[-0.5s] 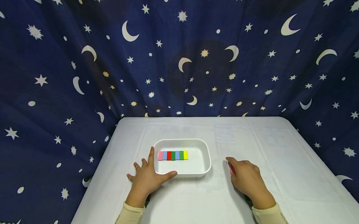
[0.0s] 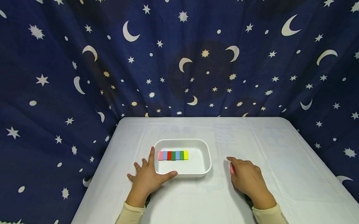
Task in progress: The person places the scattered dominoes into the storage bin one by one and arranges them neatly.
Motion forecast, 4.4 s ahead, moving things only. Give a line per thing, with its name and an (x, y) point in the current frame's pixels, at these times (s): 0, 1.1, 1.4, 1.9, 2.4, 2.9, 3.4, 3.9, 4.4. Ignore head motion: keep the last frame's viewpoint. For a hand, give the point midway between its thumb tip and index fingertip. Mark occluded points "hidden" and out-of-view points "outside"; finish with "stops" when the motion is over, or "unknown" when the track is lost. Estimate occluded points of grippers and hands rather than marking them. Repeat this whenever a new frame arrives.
pink domino: (232, 169) (231, 165) (221, 151) (195, 138) (181, 138) (179, 140) (181, 150) (188, 150) (188, 151)
right hand: (236, 166) (234, 164) (226, 149) (200, 137) (186, 138) (183, 141) (186, 149) (193, 150) (194, 151)

